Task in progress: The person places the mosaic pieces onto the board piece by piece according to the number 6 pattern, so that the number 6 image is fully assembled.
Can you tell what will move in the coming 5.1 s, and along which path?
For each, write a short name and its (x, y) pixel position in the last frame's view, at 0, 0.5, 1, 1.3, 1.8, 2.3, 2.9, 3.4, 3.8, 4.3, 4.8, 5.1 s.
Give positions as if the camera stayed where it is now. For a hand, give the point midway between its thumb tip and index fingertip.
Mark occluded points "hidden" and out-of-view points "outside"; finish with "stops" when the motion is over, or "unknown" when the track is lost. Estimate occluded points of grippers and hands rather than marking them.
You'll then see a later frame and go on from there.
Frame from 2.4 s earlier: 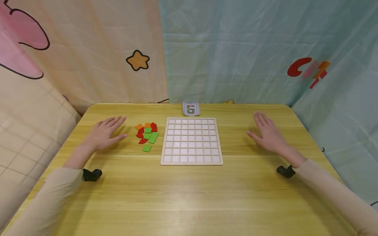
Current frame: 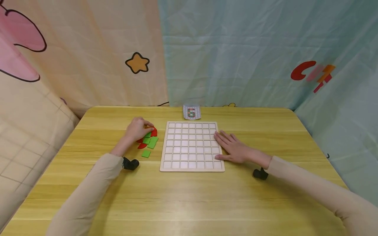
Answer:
red quarter-circle tile: (154, 130) (154, 128) (155, 127) (155, 127) (154, 128) (157, 126) (157, 127) (161, 125) (169, 126) (178, 128) (188, 129) (192, 130)
left hand: (151, 128) (153, 127) (153, 128) (153, 128) (151, 128) (156, 127) (156, 127) (160, 126) (168, 127) (178, 129) (186, 129) (190, 130)

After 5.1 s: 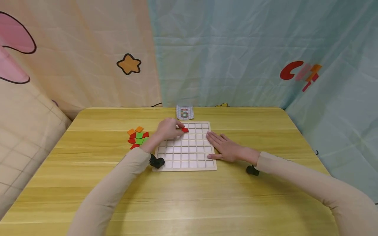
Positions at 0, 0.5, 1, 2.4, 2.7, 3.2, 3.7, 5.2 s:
left hand: (182, 130) (187, 130) (190, 130) (186, 129) (178, 126) (165, 126) (151, 126) (137, 129)

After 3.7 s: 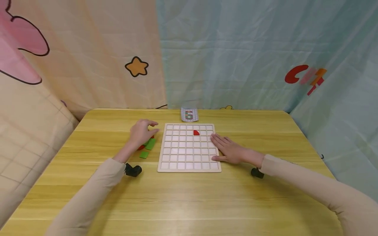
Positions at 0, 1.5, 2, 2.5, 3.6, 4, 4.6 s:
orange square tile: hidden (145, 130) (146, 129) (146, 130) (167, 128) (174, 128) (184, 130)
left hand: (156, 127) (143, 130) (144, 129) (143, 130) (167, 129) (174, 129) (183, 131)

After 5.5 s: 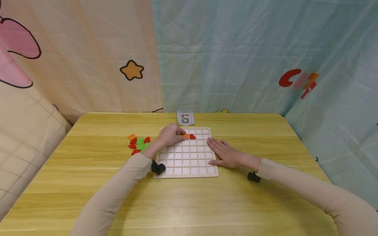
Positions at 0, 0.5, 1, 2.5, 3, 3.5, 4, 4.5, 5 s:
red quarter-circle tile: (147, 140) (147, 140) (147, 140) (147, 140) (147, 140) (148, 139) (150, 137) (150, 138) (154, 135)
left hand: (185, 136) (185, 136) (184, 135) (150, 139) (145, 140) (147, 138) (150, 138) (149, 138) (154, 136)

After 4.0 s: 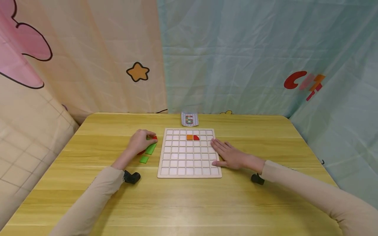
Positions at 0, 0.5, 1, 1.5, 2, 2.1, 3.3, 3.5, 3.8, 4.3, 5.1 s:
red quarter-circle tile: (154, 138) (154, 138) (158, 135) (168, 137) (177, 136) (178, 136) (183, 137) stops
left hand: (154, 138) (154, 139) (158, 136) (168, 138) (178, 138) (179, 138) (184, 138) (184, 138) (184, 138) (179, 136) (156, 135)

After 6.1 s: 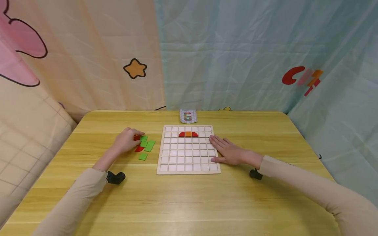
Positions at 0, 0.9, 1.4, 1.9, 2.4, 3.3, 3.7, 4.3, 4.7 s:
green square tile: (144, 138) (145, 138) (145, 137) (147, 134) (160, 134) (179, 137) (181, 139) stops
left hand: (140, 139) (141, 138) (141, 138) (144, 136) (157, 136) (177, 138) stops

